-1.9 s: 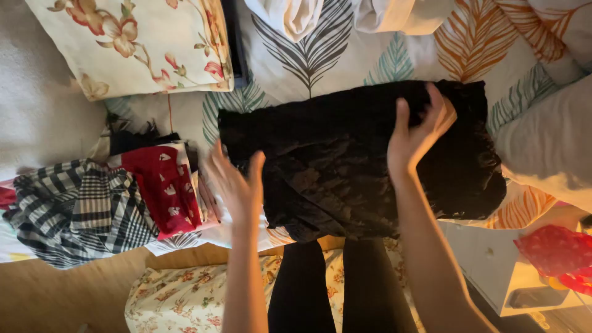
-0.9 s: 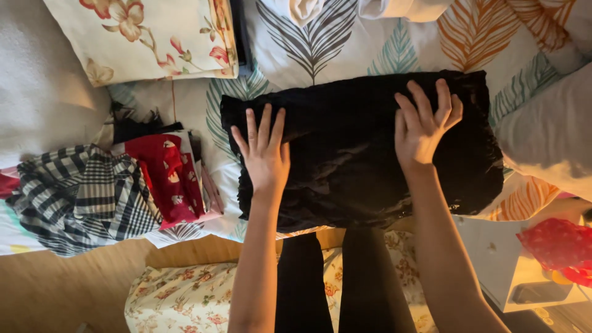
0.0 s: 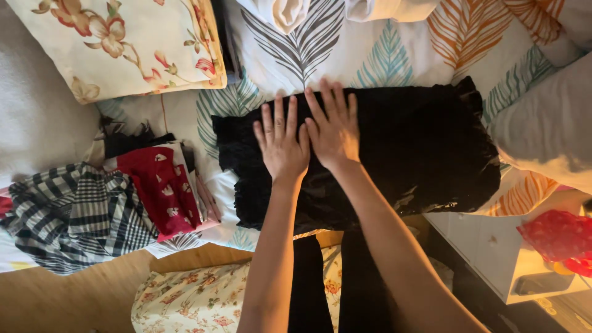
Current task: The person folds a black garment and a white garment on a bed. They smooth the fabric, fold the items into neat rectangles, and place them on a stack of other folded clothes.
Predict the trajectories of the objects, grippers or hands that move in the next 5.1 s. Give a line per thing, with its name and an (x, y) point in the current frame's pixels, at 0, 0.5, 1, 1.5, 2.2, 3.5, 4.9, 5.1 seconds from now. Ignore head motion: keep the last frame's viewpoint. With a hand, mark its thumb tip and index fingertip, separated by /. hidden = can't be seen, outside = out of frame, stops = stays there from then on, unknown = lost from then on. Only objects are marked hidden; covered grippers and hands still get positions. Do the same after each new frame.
black garment: (361, 157) (361, 157) (361, 157) (361, 157) (359, 158) (369, 166) (363, 148) (366, 148)
left hand: (303, 124)/(291, 98) (249, 126)/(224, 106) (245, 131)/(225, 110) (283, 193)/(265, 176) (305, 241)/(310, 226) (284, 237)/(277, 235) (249, 181)/(239, 188) (249, 180)/(237, 185)
right hand: (307, 118)/(310, 87) (383, 106)/(405, 77) (303, 135)/(298, 109) (395, 191)/(397, 178) (402, 230)/(398, 221) (414, 205)/(420, 193) (488, 150)/(487, 130) (526, 149)/(525, 132)

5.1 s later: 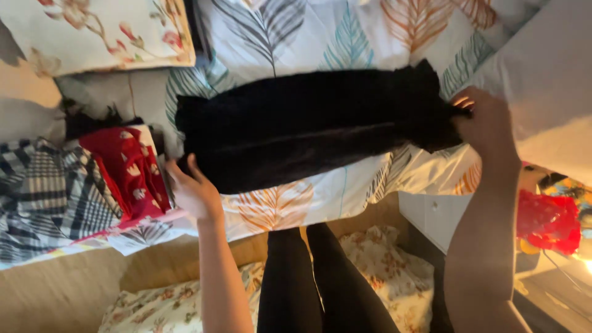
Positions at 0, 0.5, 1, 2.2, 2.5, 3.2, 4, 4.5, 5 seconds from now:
black garment: (313, 125) (312, 126) (312, 126) (312, 126) (312, 126) (330, 130) (336, 128) (329, 128) (319, 134)
left hand: (192, 158)/(179, 163) (256, 154)/(234, 139) (273, 140)/(254, 116) (249, 118)/(236, 92) (258, 117)/(246, 91) (386, 96)/(393, 58) (377, 101)/(383, 57) (335, 164)/(307, 175) (301, 168)/(298, 167)
right hand: (459, 119)/(457, 102) (345, 131)/(348, 103) (339, 117)/(348, 88) (305, 109)/(308, 79) (383, 109)/(385, 85) (444, 98)/(451, 83) (489, 86)/(494, 63) (446, 135)/(456, 114) (462, 138)/(457, 129)

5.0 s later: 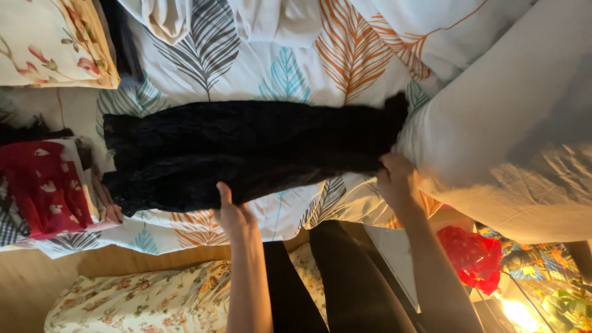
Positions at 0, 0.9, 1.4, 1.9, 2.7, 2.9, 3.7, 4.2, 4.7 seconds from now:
black garment: (252, 151) (248, 154) (248, 154) (248, 154) (248, 154) (239, 153) (242, 161) (194, 167) (272, 156)
left hand: (219, 187)/(219, 184) (223, 177)/(189, 174) (240, 156)/(222, 133) (205, 155)/(194, 116) (83, 129)/(39, 112) (66, 127)/(45, 121) (81, 150)/(84, 151) (45, 166)/(28, 155) (327, 156)/(294, 107)
right hand: (385, 169)/(382, 160) (276, 176)/(272, 149) (283, 154)/(286, 131) (268, 147)/(261, 141) (154, 155)/(154, 126) (150, 156)/(150, 127) (109, 204)/(84, 175) (85, 247)/(74, 201) (326, 194)/(341, 179)

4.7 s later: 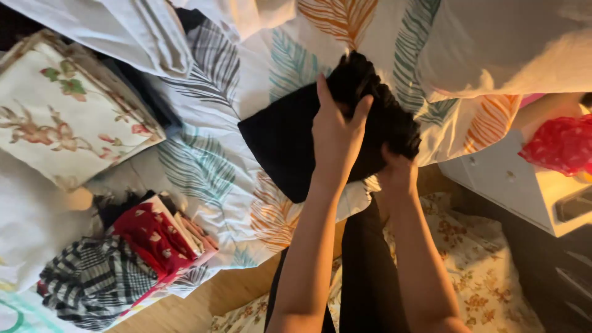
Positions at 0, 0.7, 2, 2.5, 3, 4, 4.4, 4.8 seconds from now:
black garment: (319, 134) (315, 128) (254, 138) (255, 145) (258, 139) (255, 134) (240, 136) (58, 122)
left hand: (368, 100)/(318, 75) (277, 145)/(236, 146) (287, 204)/(295, 186) (225, 179)/(209, 175) (214, 142)/(198, 139) (225, 174)/(221, 183) (208, 151)/(187, 164) (2, 164)/outside
right hand: (385, 145)/(393, 125) (340, 117)/(357, 86) (299, 151)/(296, 148) (281, 150)/(294, 123) (285, 109)/(294, 87) (290, 149)/(303, 130) (243, 132)/(259, 89) (77, 122)/(79, 84)

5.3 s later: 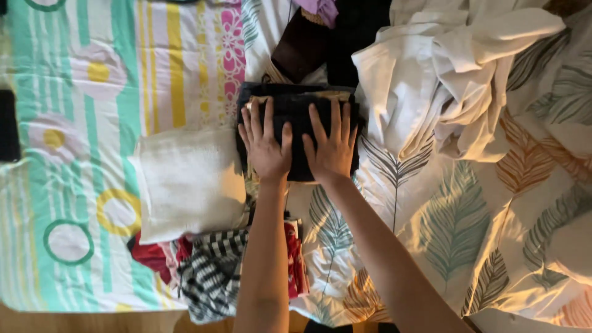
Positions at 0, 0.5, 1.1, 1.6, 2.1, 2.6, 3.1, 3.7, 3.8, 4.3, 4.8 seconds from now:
black garment: (298, 137) (305, 149) stops
white trousers: (472, 69) (472, 69) (472, 69) (476, 42) (504, 110) (546, 192) (536, 295) outside outside outside outside
left hand: (288, 126)/(269, 102) (297, 128)/(265, 106) (313, 134)/(302, 112) (449, 148)/(419, 113) (534, 230)/(543, 212) outside outside outside outside outside outside
right hand: (305, 138)/(312, 107) (309, 147)/(320, 114) (396, 111)/(406, 81) (467, 118)/(482, 91) outside outside/(562, 254) outside outside outside outside outside

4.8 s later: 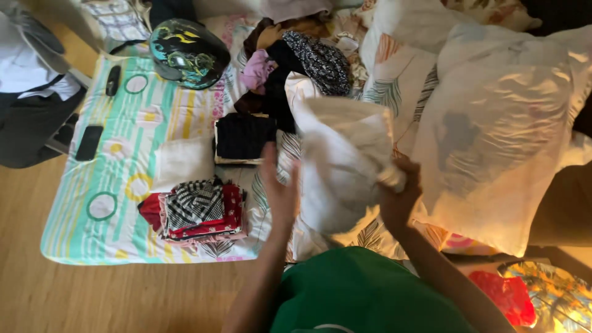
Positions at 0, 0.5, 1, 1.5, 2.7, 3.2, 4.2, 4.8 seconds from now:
white trousers: (344, 162) (344, 168) (323, 147) (322, 152) (325, 168) (337, 173) (347, 180) (347, 169)
left hand: (297, 163)/(271, 145) (315, 166)/(324, 170) (252, 148)/(257, 132) (277, 153)/(294, 128) (324, 180)/(323, 170) (321, 176)/(323, 154) (316, 198)/(324, 195) (324, 172)/(335, 163)
right hand: (379, 180)/(393, 165) (343, 194)/(362, 169) (387, 167)/(396, 157) (351, 175)/(336, 153) (372, 186)/(367, 172) (380, 192)/(377, 179) (385, 181)/(387, 170) (402, 166)/(405, 157)

